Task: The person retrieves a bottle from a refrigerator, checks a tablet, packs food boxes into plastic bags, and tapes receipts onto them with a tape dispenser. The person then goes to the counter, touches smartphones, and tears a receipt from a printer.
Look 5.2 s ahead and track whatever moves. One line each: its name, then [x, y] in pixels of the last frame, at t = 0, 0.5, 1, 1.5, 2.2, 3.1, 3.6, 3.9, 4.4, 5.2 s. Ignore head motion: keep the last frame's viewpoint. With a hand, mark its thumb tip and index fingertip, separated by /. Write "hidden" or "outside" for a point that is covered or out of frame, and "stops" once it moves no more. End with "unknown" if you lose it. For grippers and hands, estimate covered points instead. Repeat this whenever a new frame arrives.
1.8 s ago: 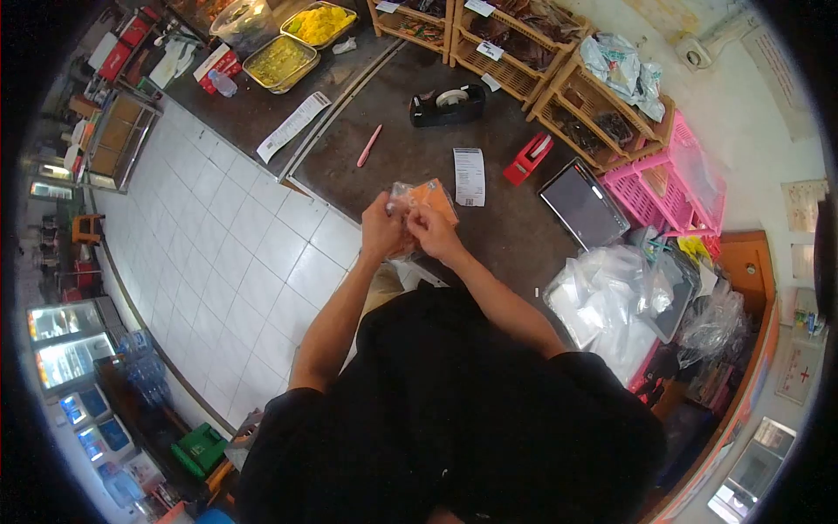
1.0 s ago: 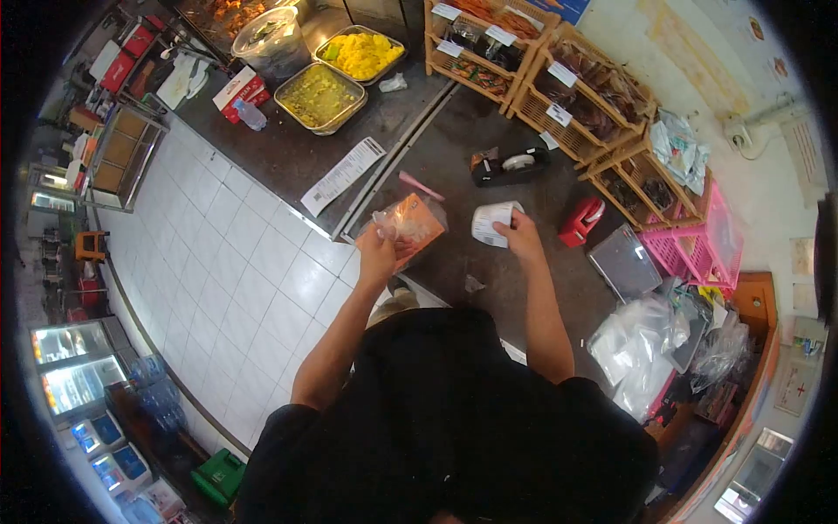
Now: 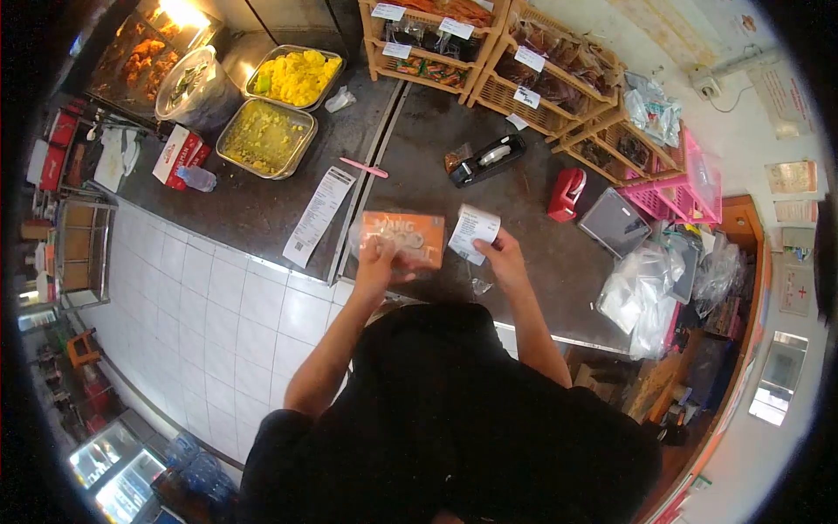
orange food box in clear bag: [402, 241] [383, 238] [383, 236] [383, 238] [383, 238] [382, 243] [382, 243] [382, 243] [382, 243] [392, 248]
short white receipt: [473, 233] [427, 228] [428, 227] [432, 229] [425, 234] stops
black tape dispenser: [486, 160] [486, 160] [502, 168] stops
long strip of clear tape: hidden hidden hidden hidden hidden hidden hidden [508, 234] [497, 248] hidden
left hand: [387, 239]/[391, 239] [429, 265]/[431, 234] [427, 264]/[433, 237] [439, 276]/[441, 236] [440, 273]/[444, 233] [505, 245]/[496, 225] [496, 190]/[508, 205] [500, 198]/[503, 204] [501, 209]/[502, 209] [363, 230]/[357, 227]
right hand: [475, 242]/[475, 227] [453, 210]/[466, 205] [494, 199]/[502, 187] [507, 199]/[510, 200] [440, 209]/[436, 205] [511, 186]/[508, 189] [506, 186]/[502, 190] [510, 260]/[508, 254] [496, 272]/[490, 275] [437, 221]/[438, 229]

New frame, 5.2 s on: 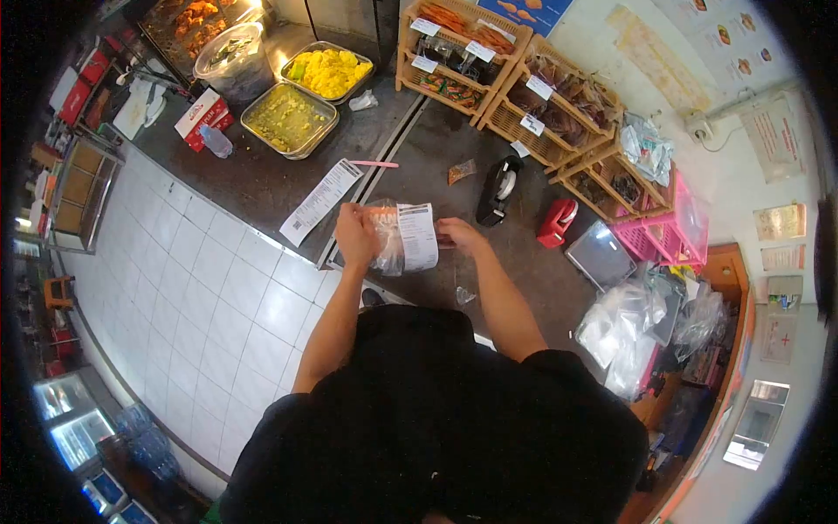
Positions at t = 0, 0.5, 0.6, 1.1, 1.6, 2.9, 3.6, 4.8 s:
orange food box in clear bag: [388, 236] [405, 234] [444, 254] [637, 418] [643, 436] [652, 441] stops
short white receipt: [418, 237] [431, 241] [469, 260] [635, 433] hidden hidden hidden hidden
clear plastic carrier bag: hidden hidden hidden hidden hidden [644, 315] [686, 334] [663, 357]
spare clear plastic bags: hidden hidden hidden hidden hidden [648, 314] [687, 338] [678, 342]
left hand: [363, 214]/[359, 211] [414, 250]/[403, 249] [449, 270]/[435, 272] [615, 402]/[613, 398] [433, 339]/[418, 340] [456, 345]/[448, 344] [557, 352]/[553, 343] [650, 380]/[645, 370]
right hand: [433, 223]/[432, 231] [457, 290]/[460, 289] [474, 314]/[478, 296] [634, 423]/[640, 414] [665, 443]/[663, 438] [676, 320]/[670, 329] [720, 323]/[719, 323] [660, 356]/[663, 350]

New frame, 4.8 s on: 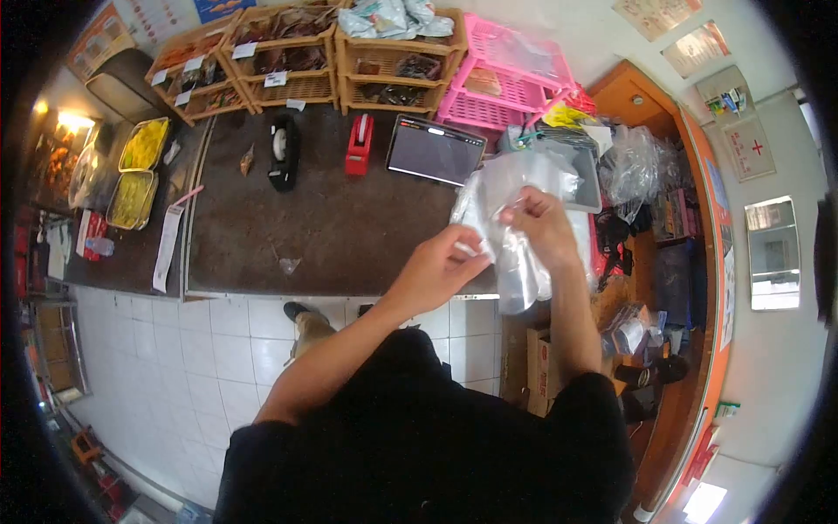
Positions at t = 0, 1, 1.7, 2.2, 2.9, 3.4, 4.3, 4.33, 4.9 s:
clear plastic carrier bag: [504, 216] [366, 242] [342, 247] [328, 273] [343, 292] [339, 335] [344, 327] [344, 327] [332, 289]
spare clear plastic bags: [530, 183] [484, 194] [529, 180] stops
left hand: [489, 260]/[477, 248] [337, 213]/[329, 216] [346, 256]/[339, 253] [300, 251]/[294, 254] [331, 288]/[319, 282] [321, 303]/[333, 267] [343, 325]/[338, 331] [339, 324]/[331, 329] [299, 296]/[286, 302]
right hand: [504, 217]/[506, 207] [511, 180]/[519, 170] [350, 261]/[349, 254] [381, 277]/[375, 289] [346, 305]/[350, 310] [332, 338]/[338, 344] [331, 339]/[343, 338] [333, 336]/[346, 337] [358, 289]/[364, 271]

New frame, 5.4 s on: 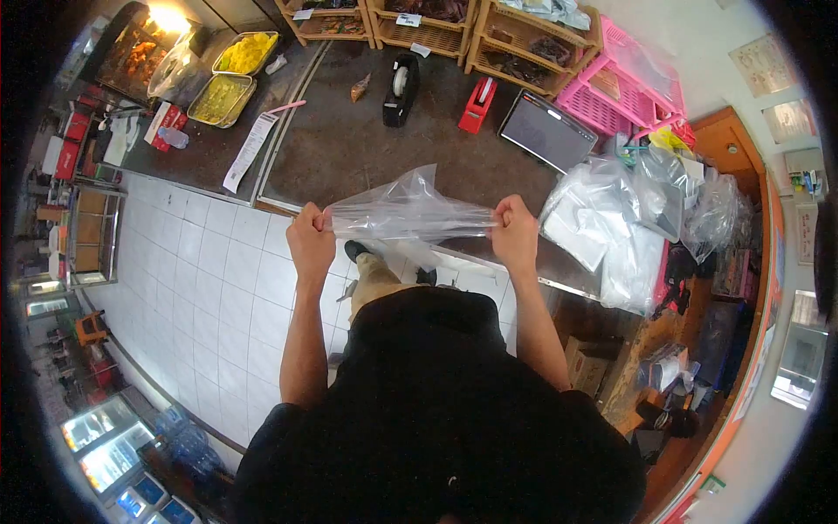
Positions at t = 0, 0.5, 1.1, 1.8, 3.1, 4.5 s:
clear plastic carrier bag: [412, 219] [415, 193] [437, 219] [405, 239] [402, 268] [251, 241]
left hand: [327, 209]/[316, 228] [383, 209]/[387, 215] [384, 224]/[385, 230] [369, 208]/[364, 202] [389, 247]/[407, 237] [215, 237]/[215, 246]
right hand: [493, 221]/[500, 216] [483, 180]/[469, 184] [502, 212]/[483, 228] [439, 241]/[441, 230] [446, 247]/[460, 241] [317, 237]/[312, 239]

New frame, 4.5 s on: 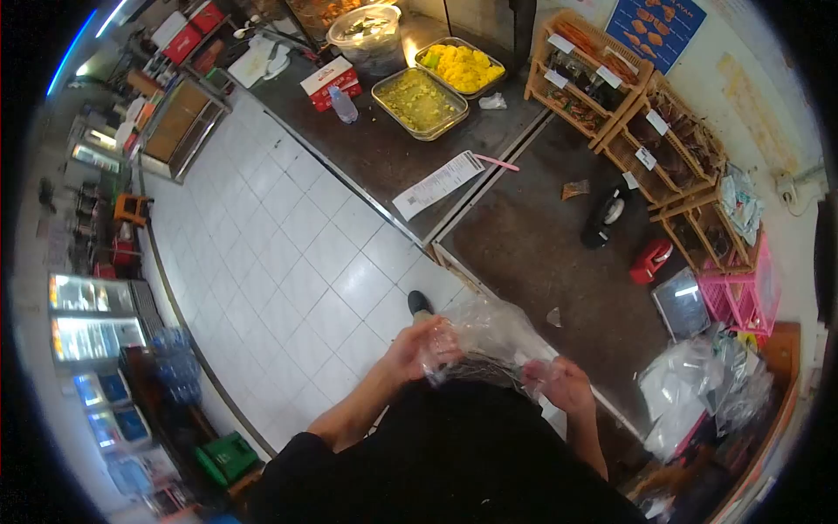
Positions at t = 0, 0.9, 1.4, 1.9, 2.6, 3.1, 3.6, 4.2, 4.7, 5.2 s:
clear plastic carrier bag: [484, 343] [272, 200] [250, 150] [309, 100] [341, 128] [320, 125] [328, 130] [336, 135] [338, 131] [344, 144]
red and white food box: [329, 79] [329, 79] [313, 70] [301, 41] [343, 131] [324, 121] hidden hidden hidden hidden
red and white food box: [337, 93] [337, 93] [337, 93] [337, 93] [337, 93] [337, 90] [296, 97] [342, 131] [353, 134] [352, 149]
left hand: [437, 314]/[437, 327] [268, 195]/[261, 185] [234, 143]/[240, 143] [284, 95]/[302, 86] [312, 126]/[324, 106] [296, 123]/[297, 126] [286, 115]/[297, 114] [304, 141]/[307, 140] [313, 121]/[323, 116] [327, 144]/[323, 124]
right hand: [553, 373]/[544, 368] [342, 76]/[338, 49] [315, 78]/[297, 61] [301, 52]/[304, 23] [339, 151]/[334, 130] [335, 97]/[311, 81] [285, 105]/[289, 71] [320, 138]/[325, 109] [360, 154]/[381, 121] [383, 143]/[380, 149]

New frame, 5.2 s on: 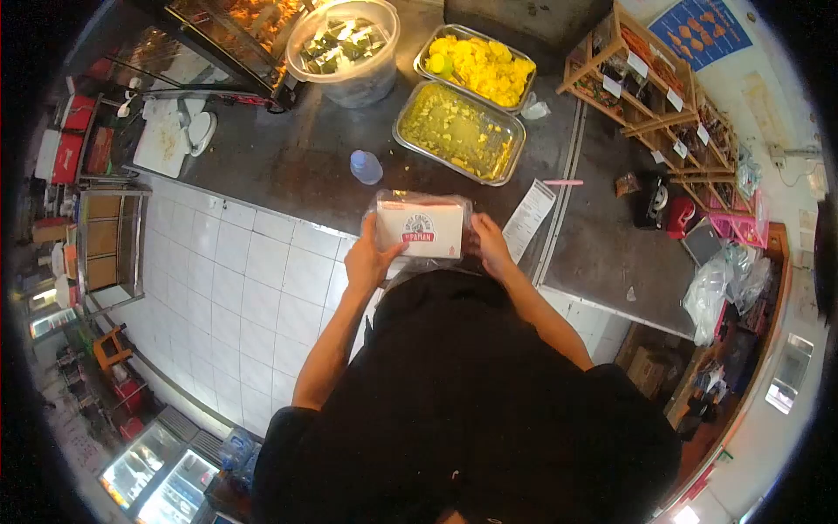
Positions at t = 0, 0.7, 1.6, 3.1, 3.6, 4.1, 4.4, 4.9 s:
clear plastic carrier bag: [422, 236] [396, 228] [395, 230] [416, 235] [458, 243] [588, 272] [637, 280] [630, 277]
red and white food box: [420, 229] [420, 231] [426, 232] [428, 232] [490, 248] [626, 294] [661, 302] [672, 294]
small water bottle with blue cap: [365, 166] [365, 166] [365, 166] [368, 231] [437, 236] hidden hidden hidden
long white receipt: [525, 221] [525, 221] [525, 221] [525, 221] [525, 221] [525, 221] [525, 221] [483, 218]
left hand: [406, 249]/[373, 216] [409, 251]/[381, 223] [411, 248]/[382, 222] [345, 224]/[348, 215] [422, 238]/[419, 243] [659, 306]/[657, 292] [693, 311]/[697, 292] [487, 251]/[478, 250]
right hand: [472, 217]/[468, 224] [459, 226]/[464, 224] [473, 255]/[467, 268] [371, 259]/[380, 235] [583, 295]/[579, 286] [675, 304]/[675, 296] [712, 313]/[713, 306] [719, 330]/[720, 324]

